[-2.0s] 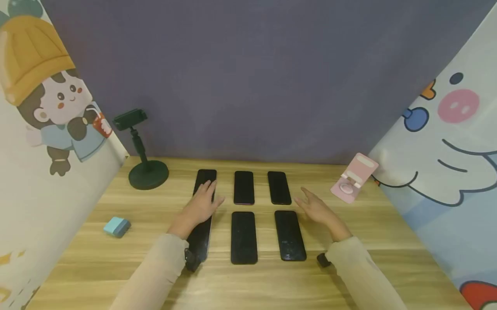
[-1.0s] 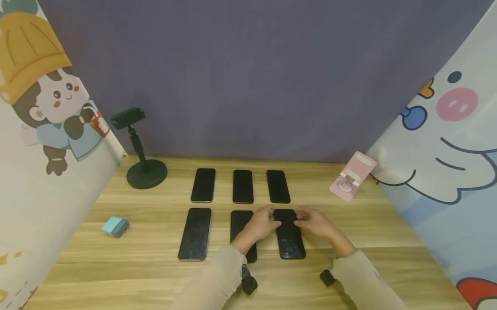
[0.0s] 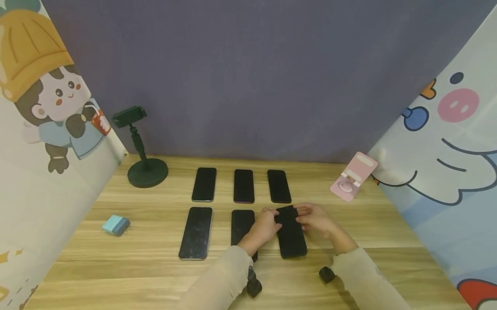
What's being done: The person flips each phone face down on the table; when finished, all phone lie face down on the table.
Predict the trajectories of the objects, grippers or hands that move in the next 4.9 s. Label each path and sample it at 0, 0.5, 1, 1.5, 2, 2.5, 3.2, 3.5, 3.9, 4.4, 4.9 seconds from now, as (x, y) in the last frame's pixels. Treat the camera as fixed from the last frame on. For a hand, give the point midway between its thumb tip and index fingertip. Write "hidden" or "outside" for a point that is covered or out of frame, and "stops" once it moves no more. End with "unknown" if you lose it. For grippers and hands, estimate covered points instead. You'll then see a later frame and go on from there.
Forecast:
left hand: (283, 221) (291, 214) (290, 209) (284, 213) (281, 219) (281, 221) (266, 212) (240, 214) (237, 220) (238, 219) (246, 216)
right hand: (298, 213) (297, 209) (292, 210) (290, 216) (293, 219) (293, 220) (281, 212) (261, 218) (252, 220) (252, 217) (258, 211)

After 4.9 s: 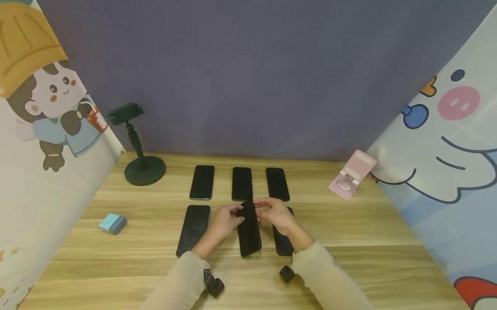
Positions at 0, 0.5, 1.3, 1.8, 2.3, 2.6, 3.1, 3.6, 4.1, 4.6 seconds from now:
black smartphone: (248, 228) (253, 228) (248, 228) (244, 228) (244, 229) (243, 231) (248, 242) stops
left hand: (245, 215) (250, 208) (244, 204) (236, 211) (235, 214) (234, 216) (198, 208) (189, 217) (192, 217) (200, 211)
right hand: (256, 209) (255, 207) (247, 209) (248, 215) (249, 217) (248, 217) (215, 215) (205, 218) (206, 213) (206, 207)

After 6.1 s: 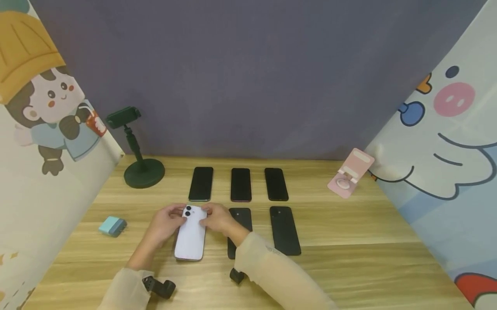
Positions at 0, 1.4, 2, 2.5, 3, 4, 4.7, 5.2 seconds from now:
left hand: (185, 215) (186, 197) (192, 190) (192, 193) (195, 191) (204, 183) (201, 181) (195, 185)
right hand: (201, 217) (207, 201) (206, 190) (208, 191) (207, 186) (208, 182) (204, 185) (206, 189)

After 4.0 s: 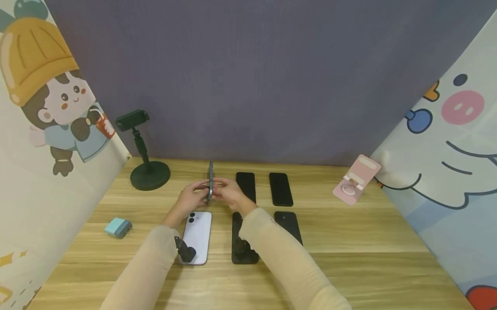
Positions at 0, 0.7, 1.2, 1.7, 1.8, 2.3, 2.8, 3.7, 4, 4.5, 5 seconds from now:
left hand: (209, 186) (206, 184) (200, 187) (198, 192) (198, 193) (197, 196) (215, 191) (240, 197) (239, 198) (241, 197) (247, 192)
right hand: (213, 185) (209, 188) (211, 193) (212, 195) (213, 196) (212, 196) (227, 192) (253, 196) (253, 196) (252, 191) (253, 185)

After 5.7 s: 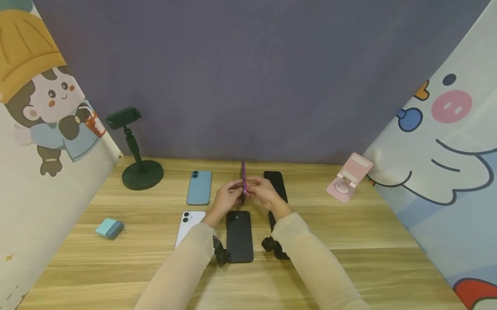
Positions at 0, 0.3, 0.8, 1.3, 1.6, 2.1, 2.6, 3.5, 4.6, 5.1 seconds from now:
left hand: (245, 185) (244, 185) (240, 184) (233, 191) (233, 193) (233, 194) (232, 195) (250, 187) (273, 197) (273, 196)
right hand: (247, 184) (247, 184) (245, 192) (246, 194) (246, 195) (246, 196) (246, 196) (272, 187) (286, 196) (286, 190)

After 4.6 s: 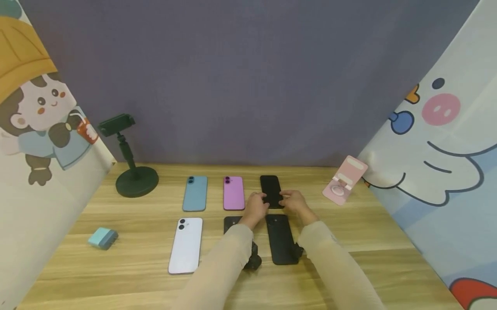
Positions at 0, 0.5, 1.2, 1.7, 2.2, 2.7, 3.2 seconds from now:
left hand: (269, 201) (270, 200) (275, 194) (277, 191) (273, 196) (272, 200) (271, 201)
right hand: (283, 200) (282, 193) (282, 189) (281, 189) (278, 195) (282, 198) (283, 200)

